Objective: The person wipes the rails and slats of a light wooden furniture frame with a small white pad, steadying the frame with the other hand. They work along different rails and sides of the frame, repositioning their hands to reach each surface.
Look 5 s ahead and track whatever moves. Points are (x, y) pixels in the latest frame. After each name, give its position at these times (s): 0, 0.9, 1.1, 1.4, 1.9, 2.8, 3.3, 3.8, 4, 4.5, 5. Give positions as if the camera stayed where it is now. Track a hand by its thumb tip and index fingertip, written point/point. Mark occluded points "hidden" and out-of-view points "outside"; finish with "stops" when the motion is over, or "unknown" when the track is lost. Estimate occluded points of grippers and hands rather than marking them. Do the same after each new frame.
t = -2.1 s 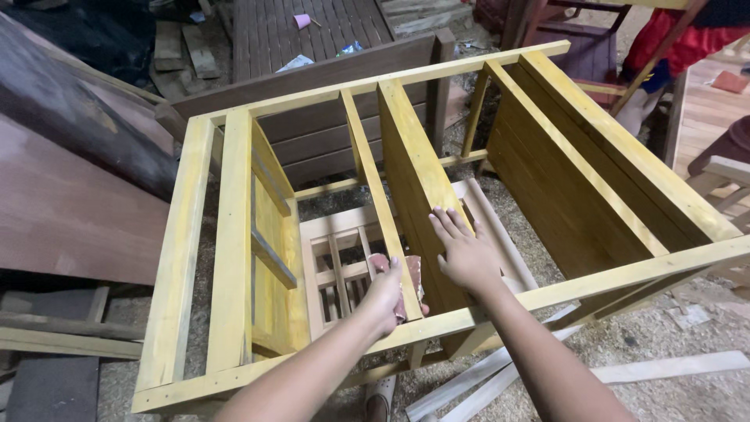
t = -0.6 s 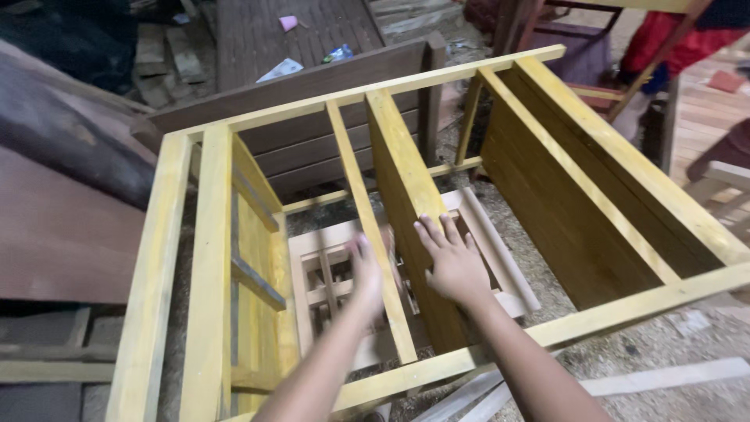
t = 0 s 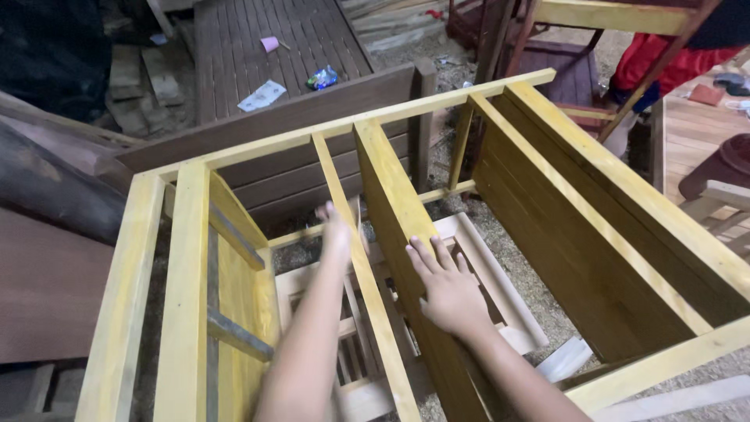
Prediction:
small white and reddish sandpaper pad: (355, 223) (386, 307) (396, 333) (412, 377) (390, 324) (392, 321) (391, 385) (388, 395) (367, 336) (366, 334) (364, 314)
left hand: (328, 201)/(342, 207) (391, 305)/(371, 272) (404, 327)/(383, 296) (413, 341)/(398, 309) (417, 337)/(409, 303) (402, 324)/(408, 302) (429, 415)/(432, 393) (425, 410)/(418, 395) (411, 358)/(401, 353) (412, 349)/(401, 345) (411, 347)/(403, 346)
right hand: (427, 299)/(413, 246) (426, 307)/(415, 255) (428, 317)/(418, 263) (443, 345)/(428, 292) (452, 367)/(439, 316) (457, 364)/(445, 314) (455, 369)/(443, 320) stops

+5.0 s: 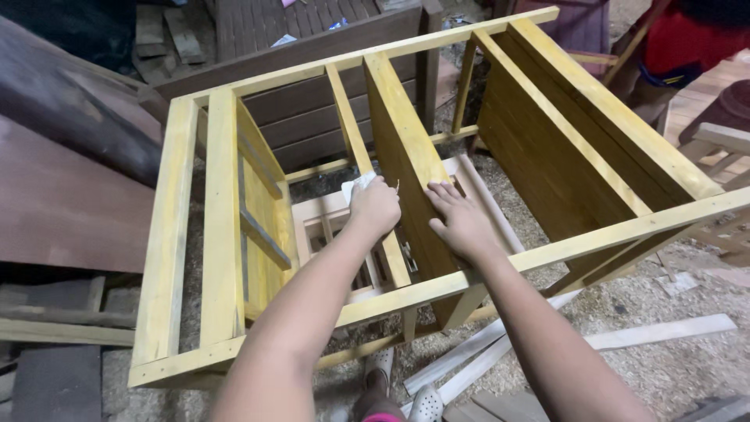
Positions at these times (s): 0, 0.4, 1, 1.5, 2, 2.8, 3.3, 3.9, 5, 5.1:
small white and reddish sandpaper pad: (363, 188) (367, 196) (373, 201) (369, 207) (374, 189) (389, 217) (351, 101) (345, 107) (344, 93) (351, 103)
left hand: (399, 213)/(393, 216) (402, 225)/(394, 229) (395, 218)/(395, 213) (386, 228)/(388, 227) (388, 209)/(371, 197) (397, 236)/(378, 213) (352, 101)/(343, 80) (357, 115)/(337, 104) (351, 97)/(345, 88) (357, 117)/(349, 104)
right hand: (432, 223)/(429, 188) (432, 221)/(428, 188) (431, 222)/(427, 189) (430, 221)/(426, 188) (428, 221)/(424, 189) (405, 173)/(402, 140) (404, 162)/(399, 128) (391, 140)/(390, 108) stops

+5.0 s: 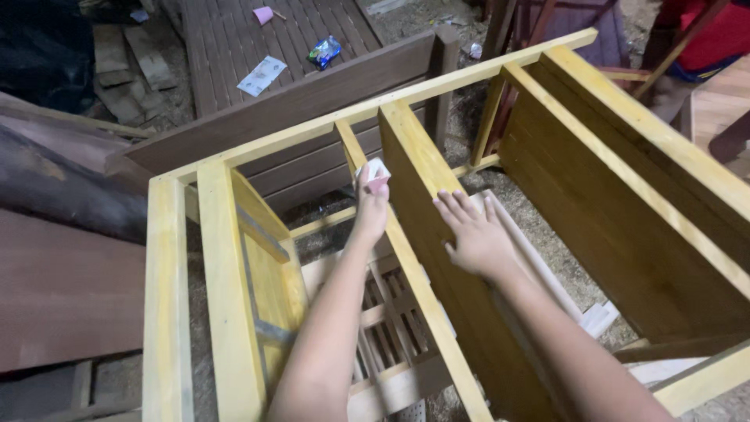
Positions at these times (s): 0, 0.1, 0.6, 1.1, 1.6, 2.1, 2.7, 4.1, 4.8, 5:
small white and reddish sandpaper pad: (375, 176) (389, 192) (375, 190) (387, 216) (394, 236) (409, 264) (382, 215) (422, 282) (360, 175) (338, 127)
left hand: (387, 184)/(375, 167) (399, 211)/(384, 191) (394, 200)/(393, 183) (400, 238)/(403, 233) (415, 246)/(417, 248) (431, 285)/(434, 279) (407, 230)/(406, 233) (442, 317)/(445, 299) (385, 183)/(381, 175) (359, 122)/(357, 123)
right hand: (447, 245)/(438, 200) (447, 246)/(438, 199) (447, 245)/(440, 201) (448, 248)/(441, 203) (452, 239)/(445, 206) (452, 241)/(444, 207) (453, 240)/(445, 207) (453, 235)/(444, 201) (424, 198)/(423, 166) (413, 175)/(413, 147)

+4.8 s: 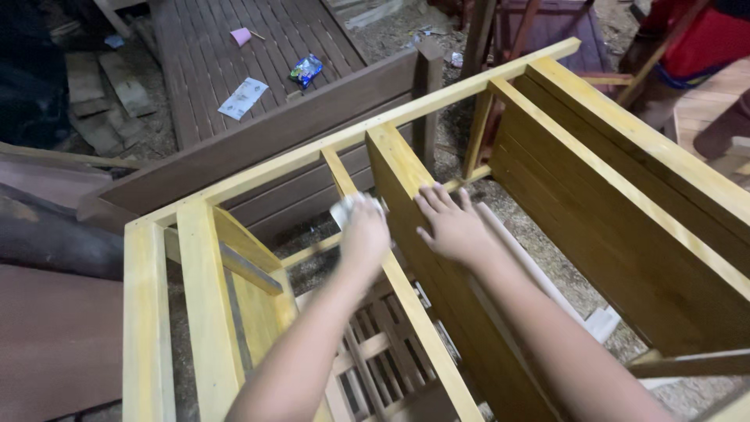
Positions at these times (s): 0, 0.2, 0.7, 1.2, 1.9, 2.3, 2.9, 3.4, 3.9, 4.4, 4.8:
small white and reddish sandpaper pad: (352, 209) (324, 158) (324, 159) (325, 158) (354, 196) (364, 209) (356, 194) (344, 170) (329, 149) (335, 157) (331, 152)
left hand: (379, 216)/(373, 207) (346, 152)/(344, 151) (344, 152)/(337, 150) (350, 168)/(349, 170) (369, 197)/(360, 194) (382, 223)/(375, 211) (372, 205)/(370, 203) (347, 174)/(345, 177) (335, 155)/(340, 170) (340, 170)/(342, 179) (338, 164)/(340, 177)
right hand: (421, 230)/(418, 196) (408, 206)/(405, 177) stops

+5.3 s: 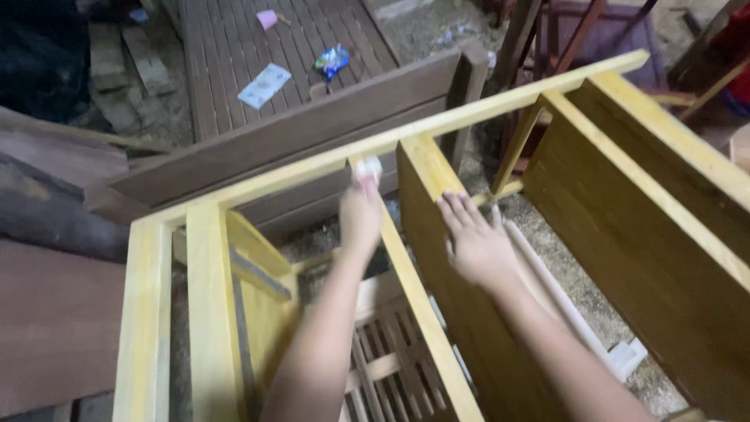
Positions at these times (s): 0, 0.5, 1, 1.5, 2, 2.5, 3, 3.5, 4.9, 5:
small white and reddish sandpaper pad: (368, 172) (374, 197) (372, 194) (410, 281) (398, 257) (398, 247) (367, 164) (392, 220) (380, 198) (408, 248)
left hand: (367, 176)/(369, 190) (377, 209)/(382, 206) (377, 205)/(379, 221) (410, 292)/(406, 271) (406, 271)/(401, 257) (405, 258)/(397, 246) (371, 177)/(365, 170) (394, 234)/(391, 223) (350, 180)/(372, 182) (367, 214)/(393, 221)
right hand: (449, 239)/(443, 199) (449, 241)/(443, 200) (452, 242)/(446, 202) (450, 243)/(444, 201) (451, 242)/(445, 200) (447, 242)/(443, 200) (448, 238)/(443, 199) (451, 244)/(446, 204) (474, 277)/(469, 236) (474, 280)/(468, 237)

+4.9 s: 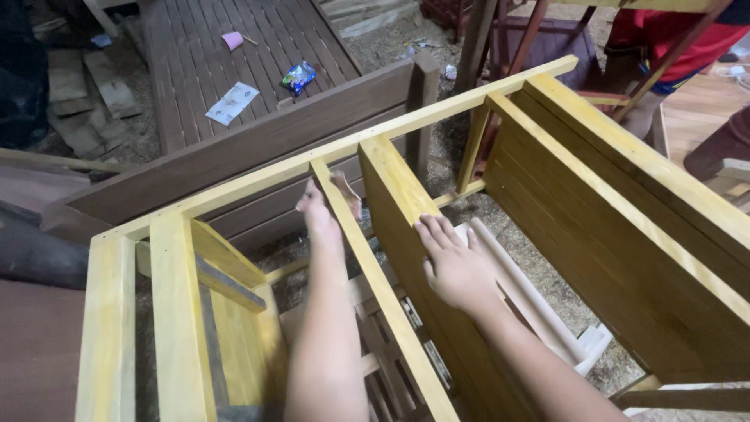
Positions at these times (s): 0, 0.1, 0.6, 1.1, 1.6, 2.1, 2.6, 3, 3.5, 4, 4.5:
small white and reddish sandpaper pad: (340, 195) (368, 239) (345, 201) (347, 199) (345, 195) (441, 370) (392, 309) (438, 387) outside (455, 407) (427, 359)
left hand: (310, 180)/(331, 180) (326, 210)/(352, 214) (310, 187)/(340, 188) (319, 176)/(340, 187) (313, 167)/(346, 186) (417, 341)/(430, 354) (404, 293)/(368, 283) (463, 414)/(429, 403) outside (489, 418)/(436, 387) (473, 364)/(432, 331)
right hand: (429, 260)/(422, 223) (429, 263)/(421, 224) (430, 259)/(423, 221) (426, 259)/(421, 219) (425, 261)/(421, 219) (429, 269)/(424, 227) (505, 394)/(494, 344) outside/(505, 371) outside/(515, 390) outside/(512, 391) outside/(580, 394)

